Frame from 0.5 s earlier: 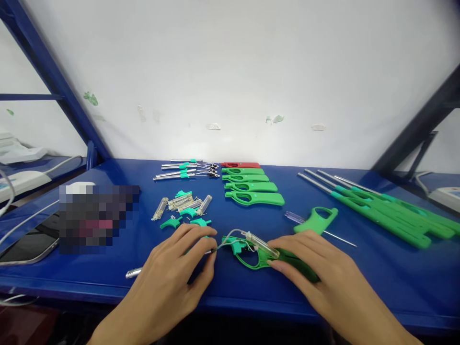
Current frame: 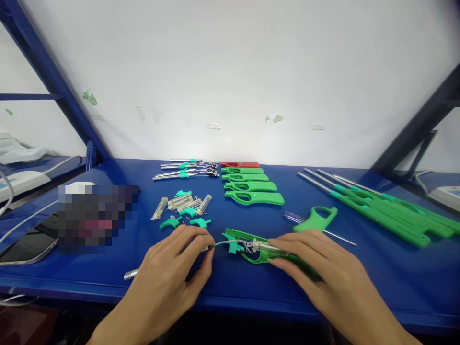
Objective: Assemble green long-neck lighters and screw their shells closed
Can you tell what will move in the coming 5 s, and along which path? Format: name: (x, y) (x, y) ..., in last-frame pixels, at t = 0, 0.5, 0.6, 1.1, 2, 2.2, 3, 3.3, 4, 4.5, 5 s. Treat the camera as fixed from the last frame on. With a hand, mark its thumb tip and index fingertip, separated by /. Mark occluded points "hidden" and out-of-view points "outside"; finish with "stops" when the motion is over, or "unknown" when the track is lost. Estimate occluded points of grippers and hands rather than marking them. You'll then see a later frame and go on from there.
green lighter shell half (inner side up): (270, 252) (271, 249) (271, 249) (273, 248) (277, 249) (277, 248) (280, 251) (279, 251) (286, 251) (294, 248) (271, 252)
metal neck tube with wires: (172, 259) (173, 259) (173, 259) (174, 259) (177, 249) (166, 238) (180, 171) (189, 176) (182, 179) stops
clear fuel tank: (268, 248) (267, 250) (267, 250) (268, 248) (272, 242) (272, 242) (274, 244) (273, 245) (281, 239) (291, 255) (278, 260)
teal plastic trigger: (234, 246) (225, 240) stops
left hand: (206, 245)/(217, 248) (207, 245)/(219, 248) (208, 245)/(219, 247) (204, 247)/(216, 250) (187, 236)/(197, 241) (174, 227)/(182, 230) (199, 176)/(199, 168) (198, 182)/(198, 174) (225, 182)/(229, 182) (270, 254)/(270, 252) (230, 247)/(245, 257)
right hand: (276, 257)/(269, 247) (276, 257)/(275, 252) (277, 257)/(275, 251) (277, 252)/(279, 251) (280, 250)/(284, 255) (281, 248)/(285, 253) (286, 254)/(282, 251) (285, 254)/(281, 250) (292, 246)/(286, 246) (300, 249)/(292, 255) (296, 257)/(287, 258)

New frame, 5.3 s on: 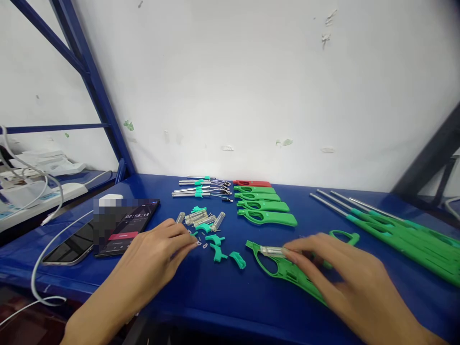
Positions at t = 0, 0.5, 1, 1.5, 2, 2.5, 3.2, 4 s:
green lighter shell cover half: (341, 240) (341, 240) (341, 240) (341, 240) (332, 251) (346, 251) (290, 302) (304, 257)
clear fuel tank: (273, 252) (227, 230) stops
teal plastic trigger: (238, 260) (238, 260) (222, 246) (220, 240) stops
left hand: (195, 240)/(197, 249) (191, 237)/(195, 244) (200, 240)/(203, 250) (214, 256)/(219, 262) (214, 258)/(221, 259) (213, 258)/(221, 260) (219, 267)/(229, 267) (219, 269)/(230, 271)
right hand: (288, 253)/(284, 254) (230, 234)/(235, 230) (225, 257)/(237, 254) (294, 260)/(293, 256) (359, 256)/(320, 242) (354, 253)/(325, 236) (294, 322)/(283, 284) (313, 277)/(295, 248)

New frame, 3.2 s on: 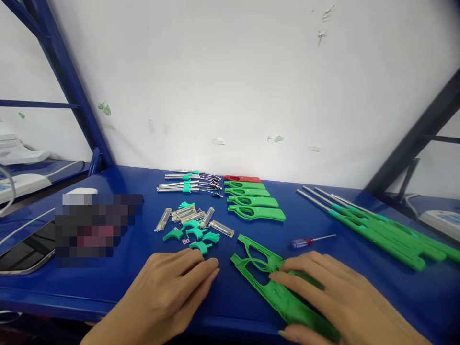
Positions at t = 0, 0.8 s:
green lighter shell half (inner side up): (276, 261) (286, 270)
green lighter shell cover half: (283, 299) (297, 253)
right hand: (286, 319)/(275, 280) (304, 271)/(287, 243)

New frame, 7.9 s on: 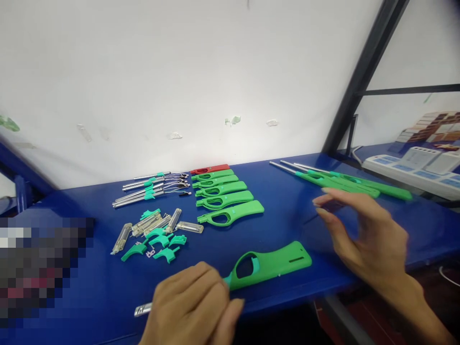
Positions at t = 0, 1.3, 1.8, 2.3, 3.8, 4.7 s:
small purple-handled screwdriver: (329, 206) (322, 216) (328, 217) (325, 212) (331, 221) (327, 218)
left hand: (232, 289)/(233, 311) (226, 286)/(254, 264) (226, 283)/(253, 263) (226, 283)/(253, 265) (223, 284)/(251, 263) (216, 289)/(253, 263)
right hand: (317, 210)/(318, 192) (314, 223)/(324, 196) (325, 219)/(339, 190) (308, 223)/(340, 182) (312, 224)/(326, 201) (306, 226)/(335, 195)

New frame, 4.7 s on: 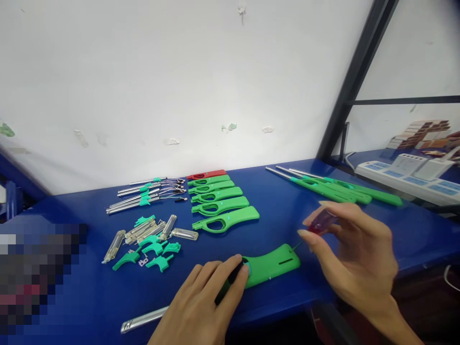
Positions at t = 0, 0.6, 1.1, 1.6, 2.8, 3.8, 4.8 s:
small purple-handled screwdriver: (319, 225) (319, 214) (322, 227) (323, 217) (314, 212) (320, 221) (318, 217)
right hand: (300, 233)/(325, 203) (306, 230)/(328, 195) (306, 233)/(331, 208) (307, 230)/(338, 200) (302, 229)/(322, 192) (301, 231)/(328, 199) (305, 232)/(328, 197)

